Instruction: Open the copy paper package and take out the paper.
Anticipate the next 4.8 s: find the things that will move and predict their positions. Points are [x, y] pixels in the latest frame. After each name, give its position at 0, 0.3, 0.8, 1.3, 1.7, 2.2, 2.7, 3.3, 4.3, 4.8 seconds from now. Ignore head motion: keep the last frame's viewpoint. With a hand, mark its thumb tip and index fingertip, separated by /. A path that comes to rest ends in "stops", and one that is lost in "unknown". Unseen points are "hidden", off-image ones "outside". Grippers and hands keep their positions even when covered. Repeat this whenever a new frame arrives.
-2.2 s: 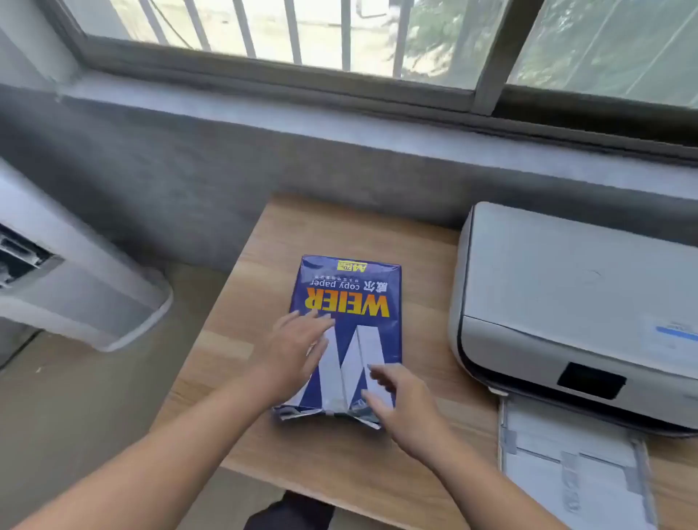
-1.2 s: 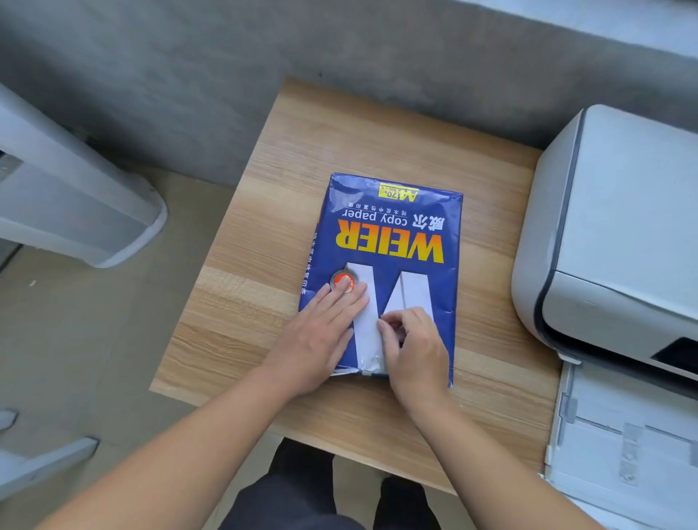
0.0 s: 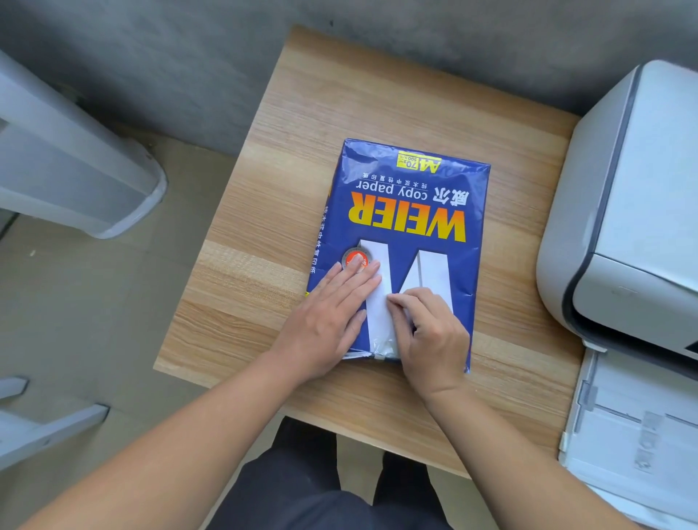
left hand: [360, 307]/[373, 269] [361, 306]/[374, 269] [361, 306]/[374, 269] [356, 304]/[372, 272] [359, 311]/[376, 275] [348, 312]/[384, 288] [372, 352]/[383, 290] [364, 346]/[357, 341] [386, 341]/[386, 332] [386, 344]/[386, 333]
right hand: [400, 297]/[398, 298] [399, 298]/[399, 301] [389, 302]/[395, 300] [397, 303]/[402, 308] [397, 326]/[400, 331] [404, 360]/[408, 364] [411, 416]/[414, 421] [405, 409]/[407, 385] [452, 362]/[472, 353] [458, 360]/[456, 371]

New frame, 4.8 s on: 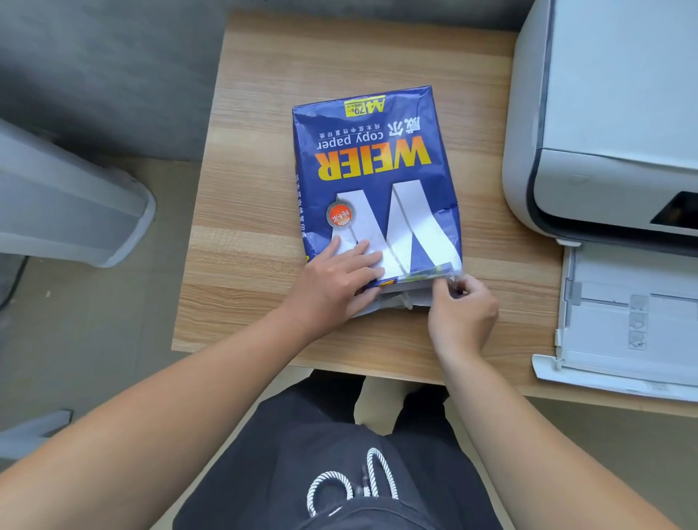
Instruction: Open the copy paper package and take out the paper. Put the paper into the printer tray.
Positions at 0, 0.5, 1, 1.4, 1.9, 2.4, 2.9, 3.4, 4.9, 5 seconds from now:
stack of white paper sheets: hidden [406, 305] [397, 319] [398, 361] [396, 361] [418, 403] [456, 431] [438, 434] outside [697, 402]
left hand: [371, 278]/[371, 271] [370, 283]/[368, 271] [370, 292]/[369, 276] [366, 300]/[356, 274] [347, 318]/[296, 302] [366, 347]/[363, 345] [391, 391]/[378, 385] [390, 392]/[377, 386] [656, 354]/[632, 326] [644, 386]/[622, 356]
right hand: [442, 281]/[441, 290] [434, 305]/[433, 302] [424, 303]/[427, 299] [429, 348]/[426, 334] [413, 330]/[414, 307] [453, 355]/[444, 350] [493, 379]/[478, 368] [474, 372]/[465, 371] outside outside

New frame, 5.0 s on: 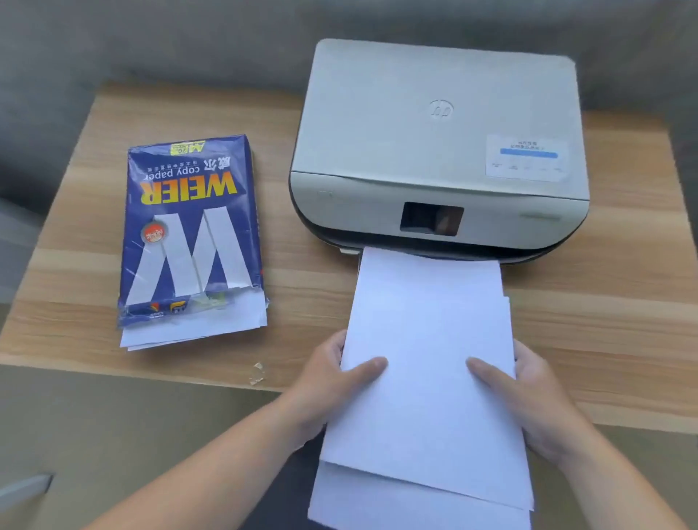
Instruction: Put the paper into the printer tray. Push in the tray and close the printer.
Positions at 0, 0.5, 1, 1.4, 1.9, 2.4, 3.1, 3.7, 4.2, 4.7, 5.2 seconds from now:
stack of white paper sheets: [428, 382] [435, 404] [445, 388] [445, 360] [444, 344] [451, 319] [454, 296] [444, 297] [443, 293] stops
left hand: [379, 369]/[375, 346] [370, 407]/[373, 390] [372, 376]/[383, 376] [373, 367]/[385, 353] [374, 339]/[384, 344] [379, 331]/[386, 342] [391, 345]/[371, 305] [375, 374]/[371, 333] [377, 361]/[370, 325] [373, 354]/[364, 315] [382, 331]/[357, 283]
right hand: [471, 362]/[468, 342] [468, 403]/[457, 387] [481, 367]/[471, 367] [480, 358]/[466, 345] [474, 335]/[470, 342] [476, 323]/[474, 336] [481, 315]/[489, 318] [445, 378]/[477, 323] [451, 368]/[466, 327] [460, 343]/[491, 303] [472, 320]/[493, 298]

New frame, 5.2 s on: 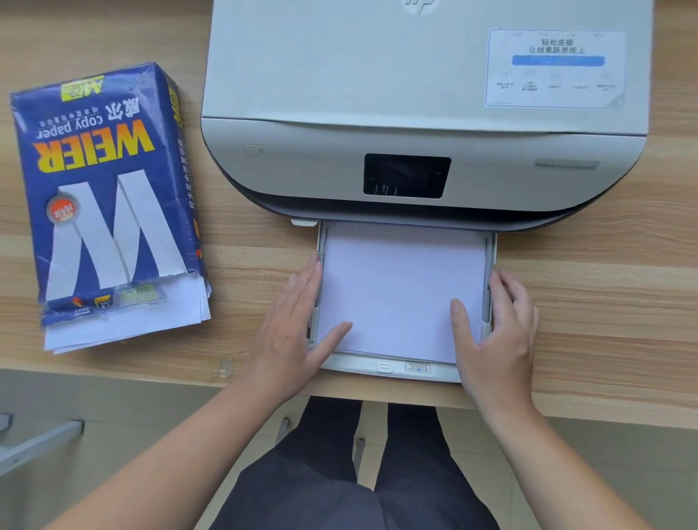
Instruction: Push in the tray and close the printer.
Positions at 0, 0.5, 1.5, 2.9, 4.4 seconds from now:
stack of white paper sheets: [402, 293] [400, 295] [406, 279] [406, 279] hidden
printer paper tray: [402, 305] [402, 305] [402, 305] [401, 280] [392, 225]
left hand: [346, 323]/[316, 262] [349, 327]/[323, 271] [344, 357]/[326, 277] [338, 314]/[314, 242] [331, 216]/[277, 141]
right hand: [460, 305]/[492, 274] [457, 309]/[485, 272] [420, 367]/[488, 273] [441, 325]/[503, 243] [456, 231]/[542, 145]

